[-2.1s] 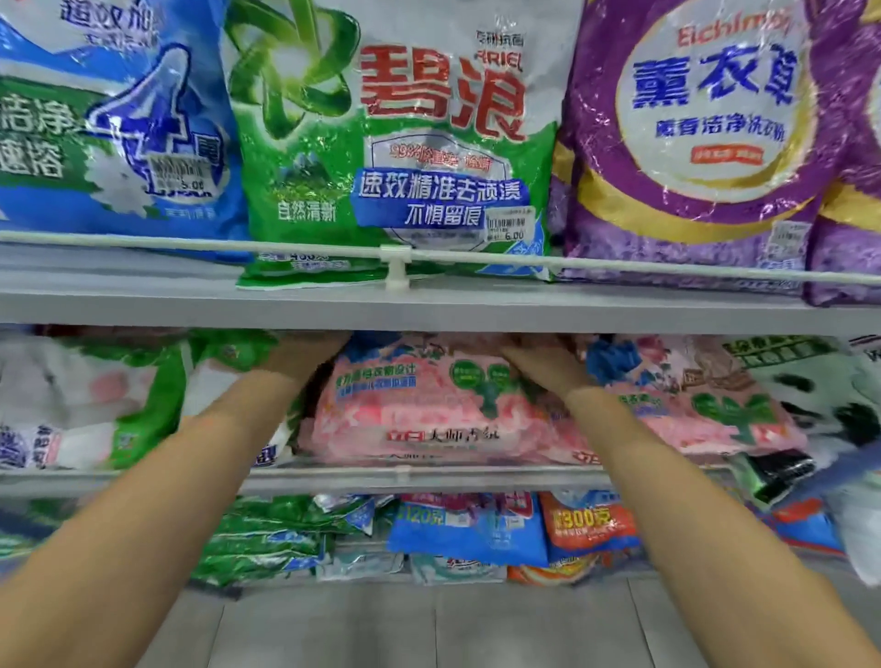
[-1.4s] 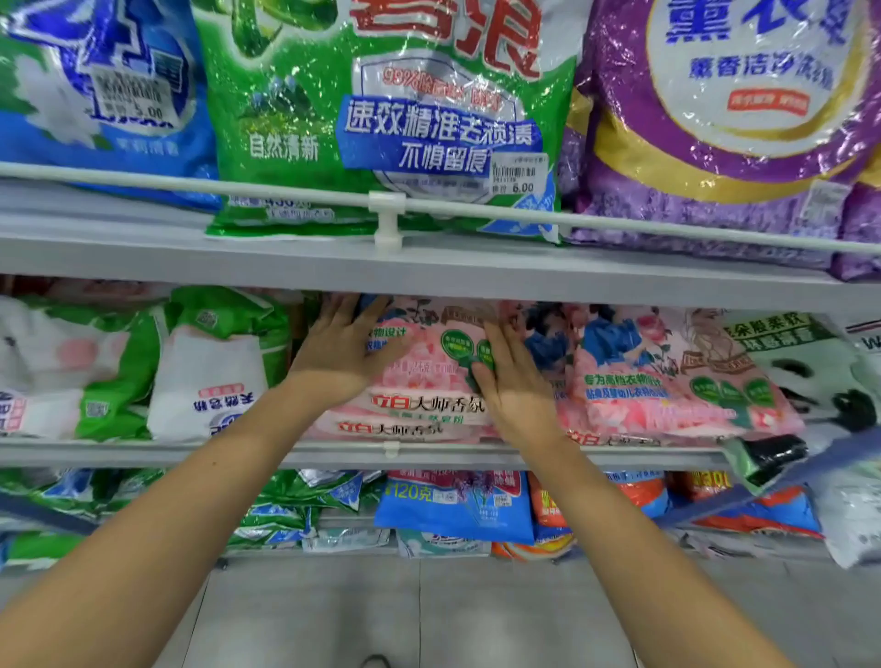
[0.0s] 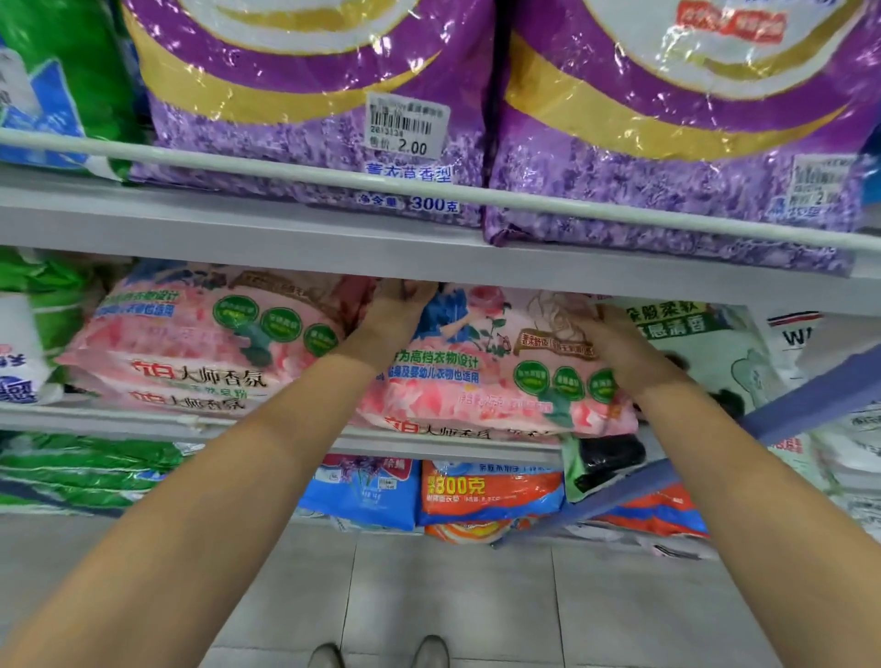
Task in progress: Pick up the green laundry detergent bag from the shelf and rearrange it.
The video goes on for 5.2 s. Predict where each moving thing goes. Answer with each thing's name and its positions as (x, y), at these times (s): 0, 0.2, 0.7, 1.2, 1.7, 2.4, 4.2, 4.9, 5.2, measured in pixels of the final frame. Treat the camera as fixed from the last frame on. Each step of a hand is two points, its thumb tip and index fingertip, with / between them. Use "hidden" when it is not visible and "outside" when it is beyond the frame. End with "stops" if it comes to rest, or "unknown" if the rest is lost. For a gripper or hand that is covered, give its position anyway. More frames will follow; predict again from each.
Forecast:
pink detergent bag: (496, 361) (488, 363) (468, 369) (457, 363) (469, 348) stops
green and white soap powder bag: (30, 331) (30, 331) (30, 331) (30, 331) (30, 331) (49, 328) outside outside outside

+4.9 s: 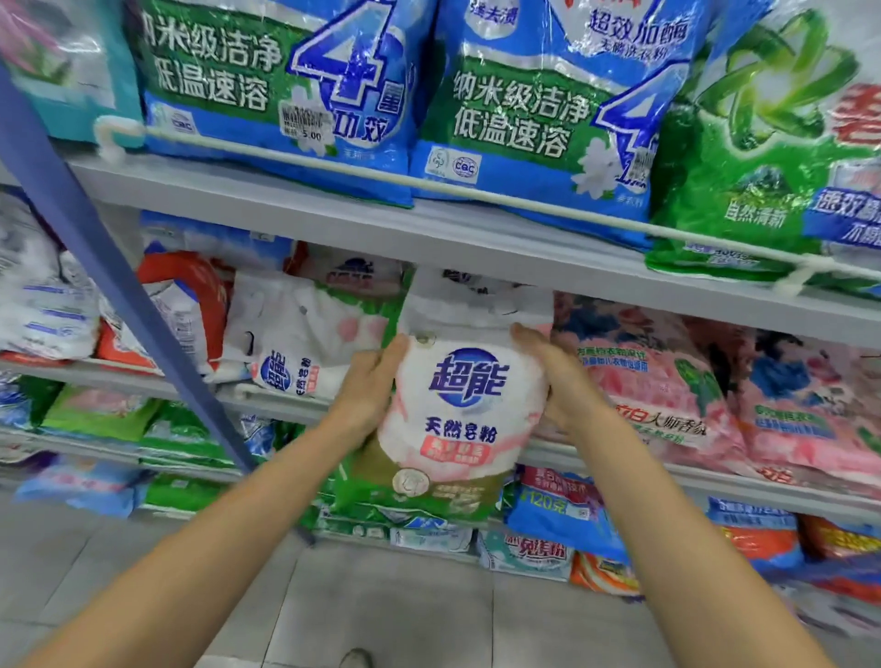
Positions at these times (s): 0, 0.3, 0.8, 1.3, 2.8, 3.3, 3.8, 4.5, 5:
green and white soap powder bag: (454, 399) (459, 388) (459, 384) (599, 358) (466, 347) (469, 341) (471, 349) (462, 342) (466, 341)
green and white soap powder bag: (306, 337) (306, 337) (306, 337) (306, 337) (306, 337) (306, 337) (306, 337) (321, 345) (309, 309)
left hand: (401, 336)/(408, 366) (423, 318)/(435, 327) (420, 327)/(419, 348) (476, 461)/(470, 371) (430, 362)/(390, 356) (452, 362)/(434, 314) (438, 373)/(408, 337) (343, 311)/(303, 264) (298, 258)/(277, 277)
right hand: (504, 324)/(508, 332) (504, 316)/(521, 321) (511, 342)/(502, 326) (730, 166)/(730, 164) unknown

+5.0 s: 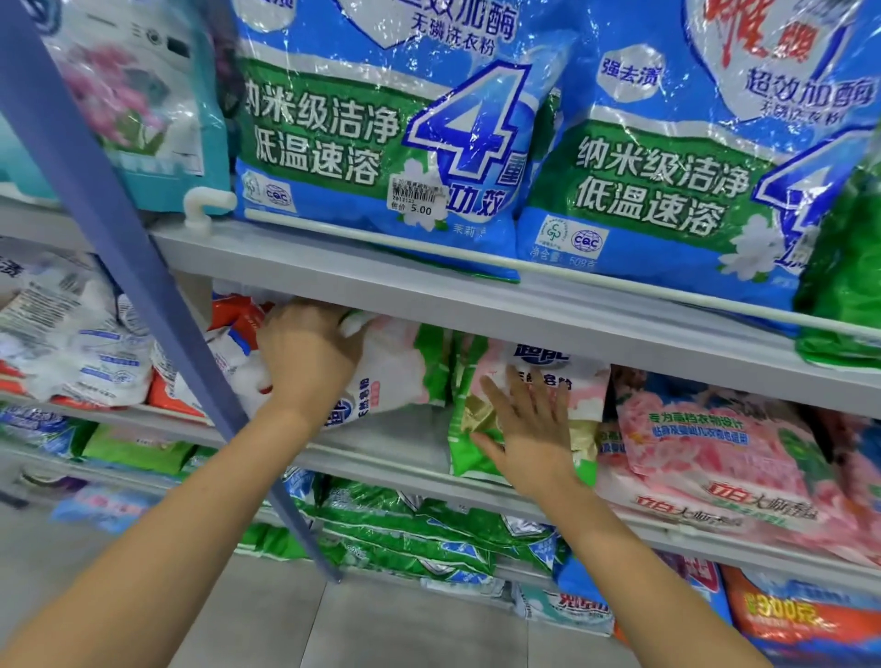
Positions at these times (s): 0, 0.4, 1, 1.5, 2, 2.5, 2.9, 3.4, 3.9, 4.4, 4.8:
green and white soap powder bag: (372, 365) (408, 431) (397, 452) (384, 479) (366, 532) (461, 542) (766, 605) outside hidden hidden hidden
left hand: (364, 312)/(340, 332) (465, 528)/(431, 515) (308, 526)/(300, 490) (304, 530)/(374, 497) (263, 554)/(316, 504) (353, 475)/(400, 483) (586, 413)/(602, 385) outside unknown
right hand: (471, 425)/(486, 377) (466, 370)/(452, 379) (470, 403)/(472, 397) (448, 458)/(456, 440) outside (557, 525)/(515, 426) unknown

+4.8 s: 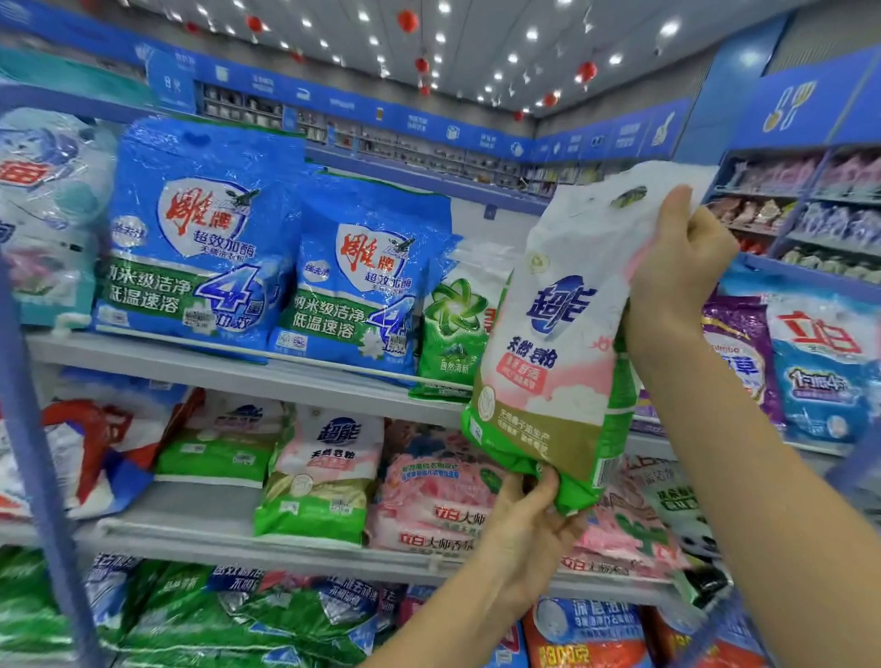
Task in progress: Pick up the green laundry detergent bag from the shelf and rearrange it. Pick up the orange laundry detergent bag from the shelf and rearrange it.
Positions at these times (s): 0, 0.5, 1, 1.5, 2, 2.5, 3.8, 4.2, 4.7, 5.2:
green and white soap powder bag: (564, 337) (586, 330) (556, 307) (531, 282) (529, 307) (329, 496) (220, 459) stops
left hand: (568, 484)/(563, 461) (496, 414)/(508, 388) (528, 394)/(516, 368) (501, 346)/(493, 333) (492, 389)/(474, 359) (264, 554)/(271, 522) (196, 468)/(177, 428) (200, 482)/(192, 442) (106, 560)/(113, 538) outside
right hand: (680, 187)/(675, 240) (730, 187)/(699, 221) (671, 259)/(640, 275) (646, 360)/(600, 366) (657, 345)/(580, 330) (383, 510)/(391, 472) (238, 448)/(279, 421) (210, 471)/(243, 439) (147, 448)/(159, 439) (71, 426)/(95, 420)

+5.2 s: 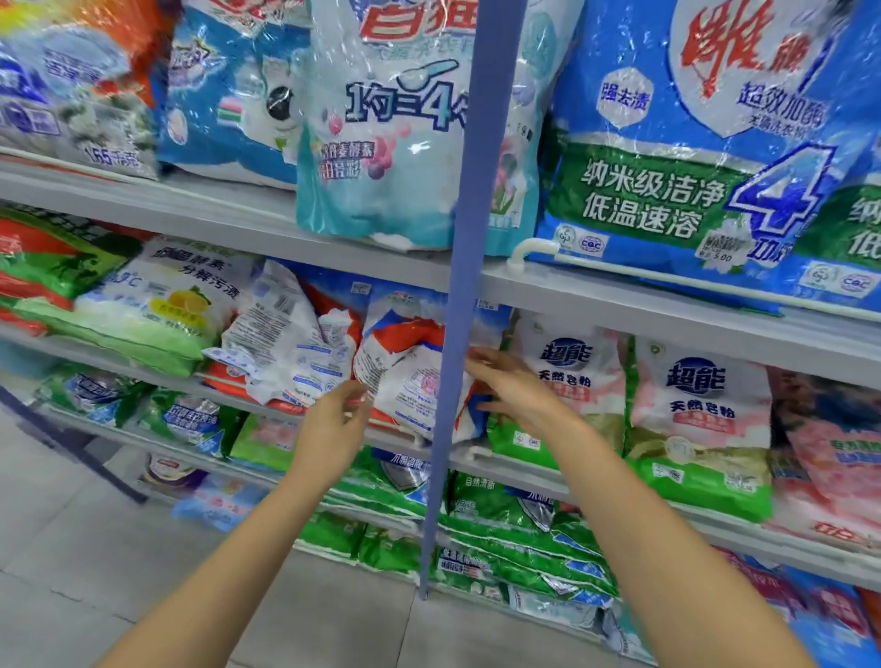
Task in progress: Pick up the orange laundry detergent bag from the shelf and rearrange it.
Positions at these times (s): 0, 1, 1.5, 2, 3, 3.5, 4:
orange-red, white and blue detergent bag: (410, 379) (403, 377) (274, 397) (401, 541) (525, 428) (534, 355) (461, 382)
left hand: (368, 400)/(368, 388) (372, 364)/(369, 323) (188, 437)/(172, 366) outside (319, 646)/outside (317, 305)/(339, 294) (259, 286)/(274, 293)
right hand: (453, 358)/(459, 348) (508, 352)/(496, 332) (378, 480)/(302, 513) (334, 518)/(357, 456) (866, 213)/(815, 227) outside/(805, 86) (709, 218)/(727, 347)

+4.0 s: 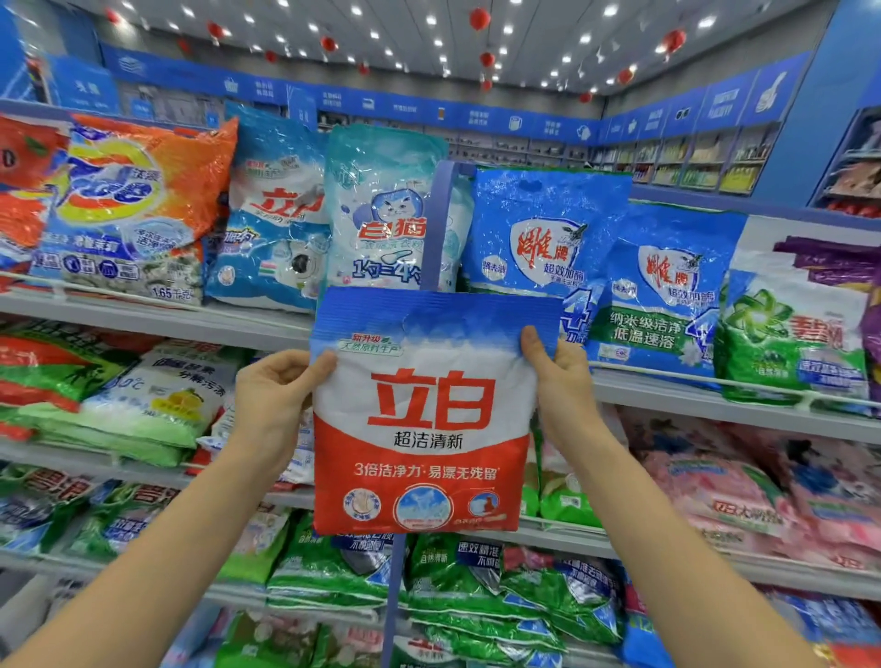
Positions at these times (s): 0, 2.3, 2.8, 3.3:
orange-red, white and blue detergent bag: (427, 410) (386, 433) (390, 434) (382, 426)
left hand: (331, 356)/(333, 361) (342, 405)/(323, 398) (391, 445)/(384, 419) (317, 462)/(313, 438)

